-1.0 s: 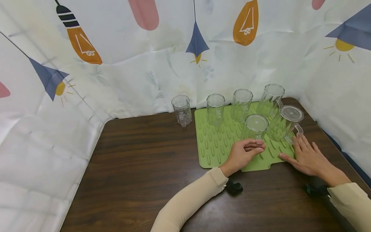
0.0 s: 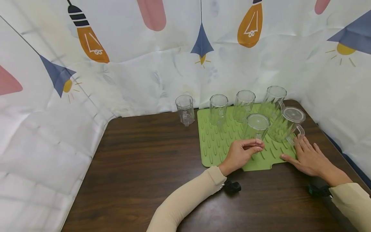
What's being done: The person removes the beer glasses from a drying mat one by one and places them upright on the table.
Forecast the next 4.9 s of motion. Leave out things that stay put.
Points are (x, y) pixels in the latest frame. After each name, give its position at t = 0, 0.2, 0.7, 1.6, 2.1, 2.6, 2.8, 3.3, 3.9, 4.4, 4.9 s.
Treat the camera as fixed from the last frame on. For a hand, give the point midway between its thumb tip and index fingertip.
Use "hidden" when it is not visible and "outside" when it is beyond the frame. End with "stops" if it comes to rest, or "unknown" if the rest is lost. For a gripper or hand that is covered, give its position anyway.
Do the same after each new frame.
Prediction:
clear beer mug: (254, 129) (253, 129) (251, 129) (250, 132) (248, 133) (244, 132) (243, 131) (240, 129) (238, 128) (234, 128) (231, 129)
left hand: (260, 148) (257, 148) (255, 148) (248, 152) (243, 151) (237, 148) (233, 148) (230, 147) (227, 147) stops
right hand: (286, 147) (286, 147) (288, 147) (310, 131) (323, 125) (325, 114) (319, 112) (301, 112) (271, 118) (253, 123) (243, 130)

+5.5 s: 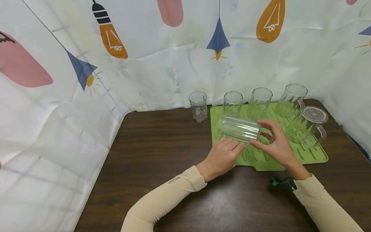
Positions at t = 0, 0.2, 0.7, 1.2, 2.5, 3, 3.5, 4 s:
clear beer mug: (241, 129) (240, 129) (238, 130) (238, 129) (245, 119) (241, 117) (238, 117) (237, 117)
left hand: (236, 148) (236, 148) (234, 151) (236, 149) (216, 129) (217, 131) (218, 130) (214, 129)
right hand: (251, 132) (250, 133) (249, 134) (250, 132) (258, 123) (253, 120) (250, 120) (248, 120)

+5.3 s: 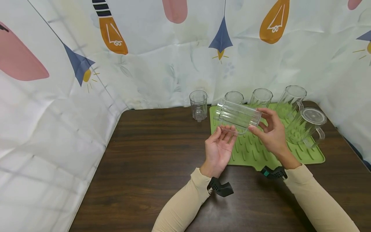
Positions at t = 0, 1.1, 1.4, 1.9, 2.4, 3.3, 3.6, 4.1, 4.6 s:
clear beer mug: (239, 115) (230, 109) (226, 106) (219, 103) (209, 97) (191, 92) (186, 91) (179, 91) (176, 92)
left hand: (216, 127) (208, 122) (205, 119) (202, 114) (193, 108) (179, 103) (175, 101) (169, 102) (167, 102)
right hand: (250, 118) (280, 107) (298, 106) (325, 106) (337, 110) (332, 130) (325, 135) (315, 143) (307, 147)

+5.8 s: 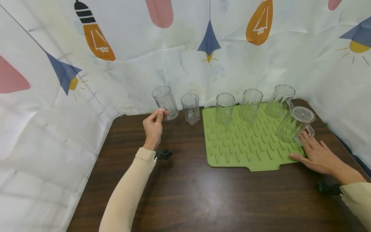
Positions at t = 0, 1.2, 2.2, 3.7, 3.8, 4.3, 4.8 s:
clear beer mug: (165, 103) (170, 107) (172, 111) stops
left hand: (158, 111) (163, 114) (166, 119) (158, 117) (156, 116) (152, 110) (168, 104)

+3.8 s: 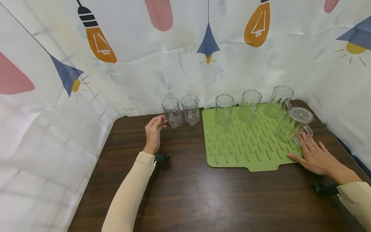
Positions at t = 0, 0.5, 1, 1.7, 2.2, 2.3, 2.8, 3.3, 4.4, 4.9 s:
left hand: (156, 117) (152, 111) (167, 105) (209, 115) (234, 126) (239, 128) (260, 136) (276, 137) (303, 138) (307, 138)

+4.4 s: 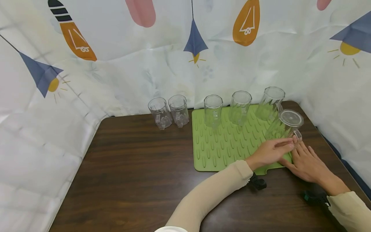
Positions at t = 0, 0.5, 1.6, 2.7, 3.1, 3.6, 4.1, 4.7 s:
clear beer mug: (285, 127) (284, 127) (281, 128) (277, 127) (271, 127) (267, 127) (270, 127) (267, 127)
left hand: (292, 142) (296, 142) (293, 144) (281, 145) (277, 146) (268, 146) (265, 147) (258, 144)

